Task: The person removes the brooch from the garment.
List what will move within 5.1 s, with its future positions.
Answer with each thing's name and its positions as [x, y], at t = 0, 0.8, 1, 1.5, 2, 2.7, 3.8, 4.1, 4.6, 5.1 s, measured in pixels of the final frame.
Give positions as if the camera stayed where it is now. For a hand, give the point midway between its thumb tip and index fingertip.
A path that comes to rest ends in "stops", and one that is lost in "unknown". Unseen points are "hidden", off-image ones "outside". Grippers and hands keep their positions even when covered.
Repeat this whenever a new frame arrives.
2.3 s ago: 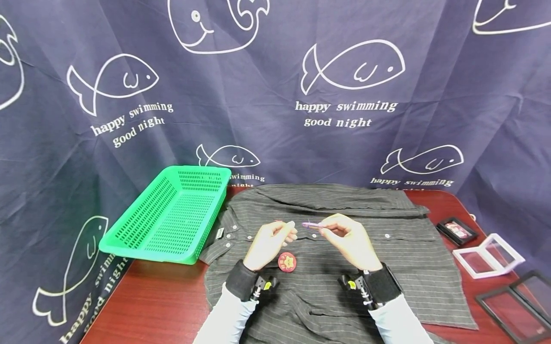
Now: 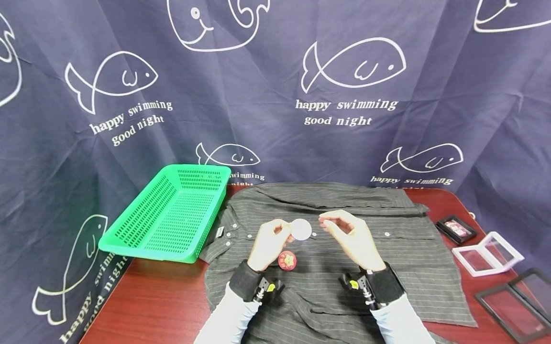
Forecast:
left hand: [297, 232] [304, 229] [306, 230] [307, 233] [307, 233] [308, 234] [308, 236] [305, 235] [303, 232] [299, 231]
right hand: [328, 222] [318, 226] [317, 227] [319, 231] [319, 231] [319, 231] [319, 232] [317, 230] [321, 224] [321, 229]

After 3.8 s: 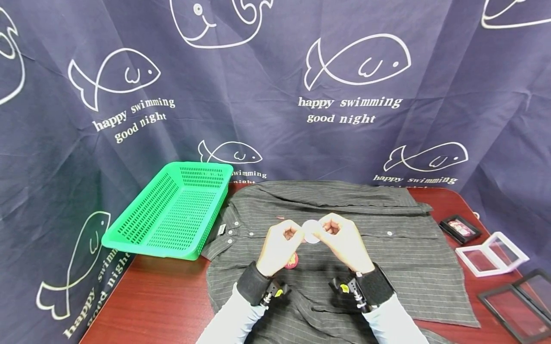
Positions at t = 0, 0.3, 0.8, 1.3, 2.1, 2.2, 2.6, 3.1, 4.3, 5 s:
purple round brooch: [312, 231] [310, 229] [308, 229] [304, 227] [304, 228] [304, 228] [306, 229] [310, 227] [384, 220] [442, 237]
left hand: [310, 234] [307, 233] [305, 231] [301, 230] [300, 231] [301, 232] [303, 232] [304, 231] [282, 242] [280, 260]
right hand: [321, 231] [320, 229] [323, 223] [323, 228] [320, 233] [319, 234] [321, 236] [326, 234] [396, 230] [452, 250]

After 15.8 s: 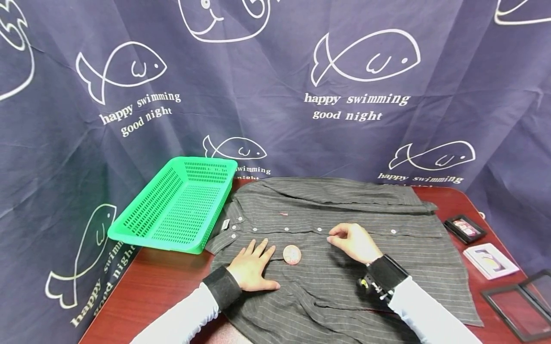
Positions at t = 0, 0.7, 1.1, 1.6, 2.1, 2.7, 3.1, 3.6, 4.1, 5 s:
right hand: [335, 238] [305, 247] [301, 255] [302, 255] [303, 251] [304, 251] [302, 252] [301, 254] [301, 257] [303, 266]

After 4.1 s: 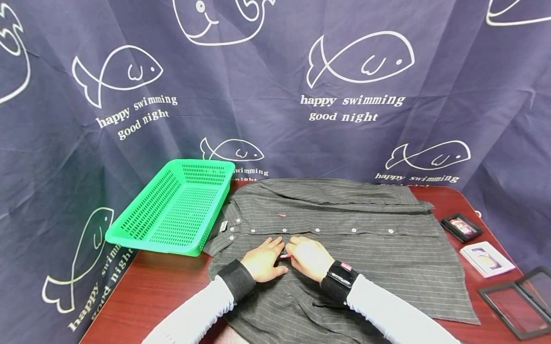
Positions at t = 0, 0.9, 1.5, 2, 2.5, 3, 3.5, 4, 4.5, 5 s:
right hand: [298, 258] [301, 267] [300, 271] [299, 271] [297, 269] stops

